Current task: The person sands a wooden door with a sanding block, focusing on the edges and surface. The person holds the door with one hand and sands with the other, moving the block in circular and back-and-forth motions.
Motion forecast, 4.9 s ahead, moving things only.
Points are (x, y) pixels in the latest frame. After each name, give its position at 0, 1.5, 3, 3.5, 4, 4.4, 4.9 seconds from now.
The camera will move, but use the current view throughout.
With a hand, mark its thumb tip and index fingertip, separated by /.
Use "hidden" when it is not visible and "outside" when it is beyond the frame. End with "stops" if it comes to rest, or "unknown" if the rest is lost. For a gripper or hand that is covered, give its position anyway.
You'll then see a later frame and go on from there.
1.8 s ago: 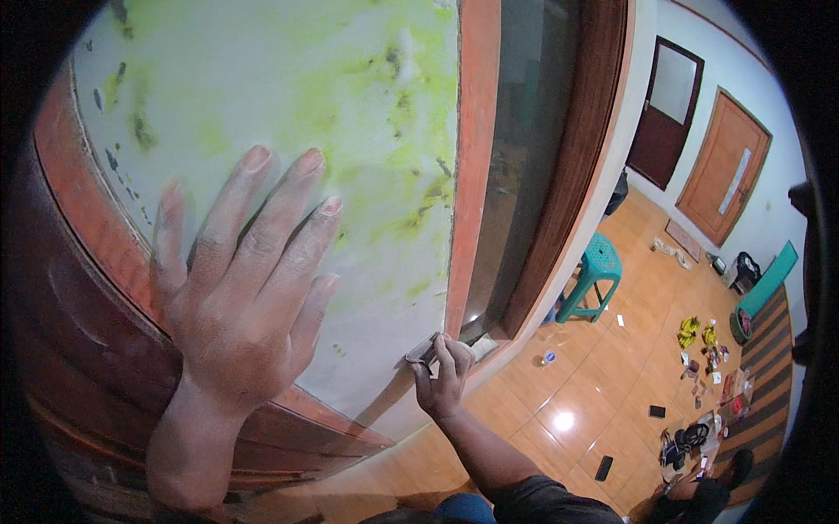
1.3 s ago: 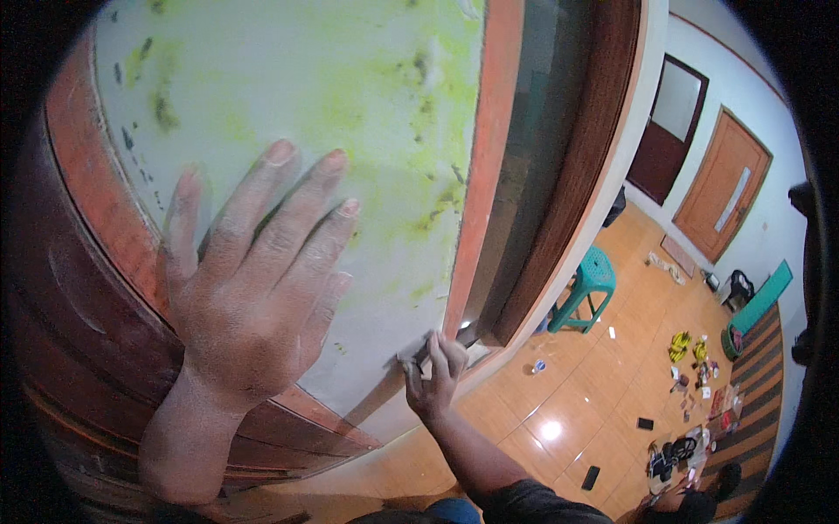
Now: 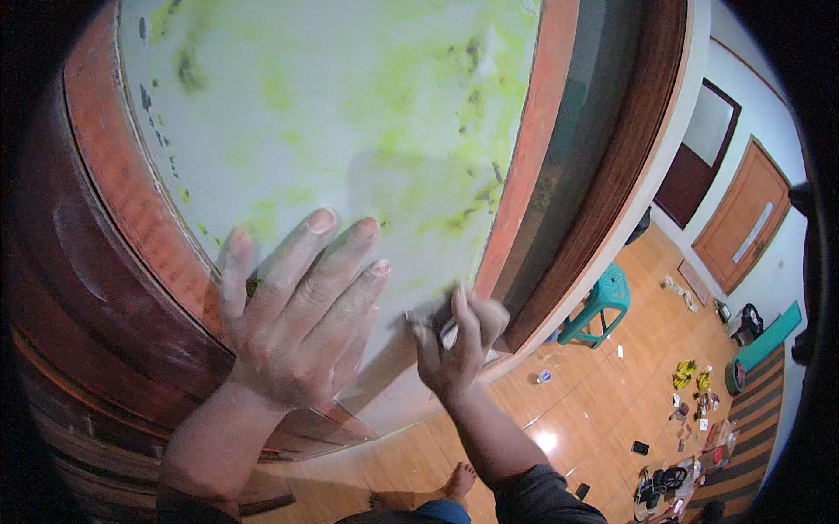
folded dark gray sandpaper: (433, 318) (436, 345) (424, 350) (423, 350) (432, 349) (431, 338) (432, 321)
left hand: (365, 306)/(369, 274) (362, 297)/(367, 276) (342, 296)/(348, 273) (345, 298)/(351, 276) (344, 299)/(347, 275) stops
right hand: (411, 323)/(453, 291) (414, 341)/(449, 314) (400, 351)/(436, 322) (401, 353)/(436, 325) (410, 349)/(445, 323) (409, 336)/(443, 308) (414, 331)/(450, 303)

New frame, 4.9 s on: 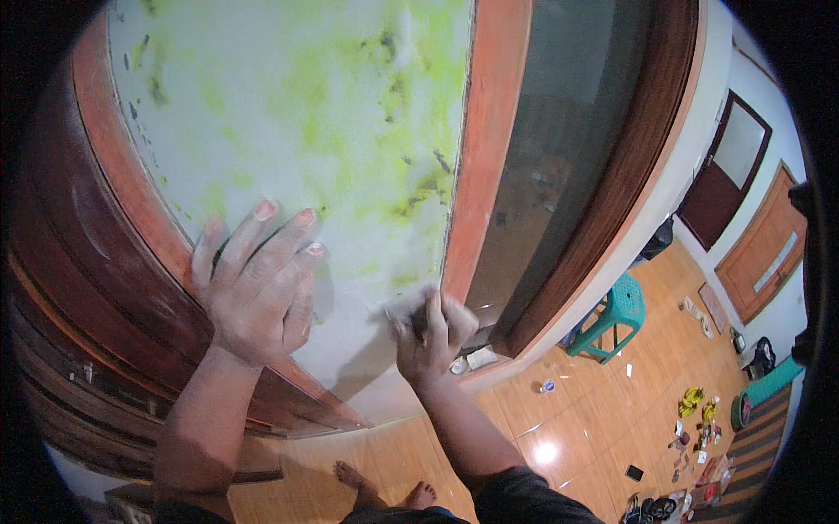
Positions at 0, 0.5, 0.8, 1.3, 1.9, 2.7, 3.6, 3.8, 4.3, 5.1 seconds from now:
folded dark gray sandpaper: (412, 312) (417, 313) (418, 277) (403, 259) (373, 225) (403, 334) (373, 317) (365, 312) (363, 328) (304, 216)
left hand: (300, 274)/(308, 254) (300, 274)/(309, 254) (304, 277)/(312, 255) (295, 270)/(304, 252) (277, 267)/(288, 246) (276, 263)/(289, 242) (272, 308)/(280, 243) (256, 343)/(270, 244) (236, 388)/(242, 243) (216, 395)/(223, 257)
right hand: (395, 320)/(430, 295) (400, 313)/(432, 287) (406, 296)/(441, 267) (392, 282)/(431, 246) (370, 277)/(406, 237) (389, 333)/(413, 310) (359, 322)/(383, 297) (351, 318)/(375, 291) (354, 331)/(369, 310) (315, 267)/(332, 221)

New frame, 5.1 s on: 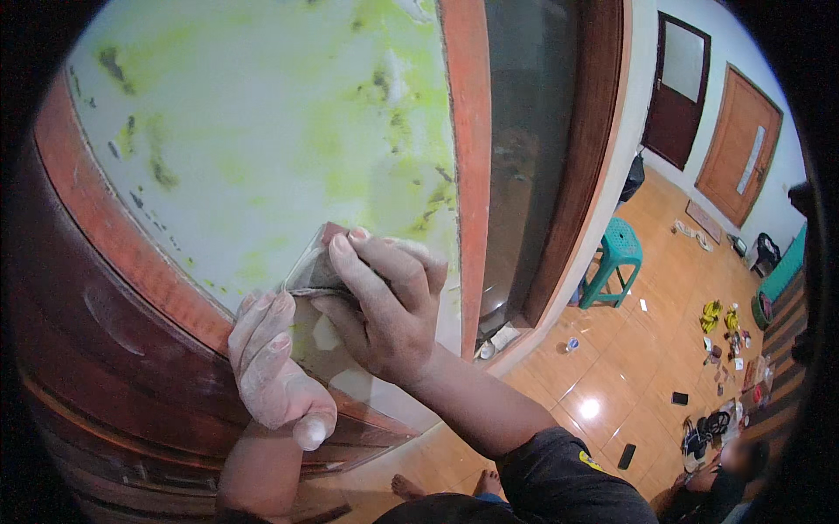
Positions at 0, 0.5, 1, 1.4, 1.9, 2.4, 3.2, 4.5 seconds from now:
folded dark gray sandpaper: (321, 266) (351, 277) (378, 300) (419, 351) (421, 341) (417, 345) (358, 285) (347, 311)
left hand: (308, 450)/(277, 330) (326, 426)/(289, 323) (342, 402)/(305, 320) (345, 392)/(310, 320) (352, 397)/(316, 326) (354, 397)/(320, 329) (353, 388)/(317, 330) (323, 377)/(289, 327)
right hand: (344, 307)/(350, 264) (360, 307)/(376, 263) (378, 320)/(392, 286) (403, 352)/(423, 326) (402, 343)/(428, 316) (397, 348)/(420, 319) (366, 314)/(384, 274) (360, 335)/(375, 304)

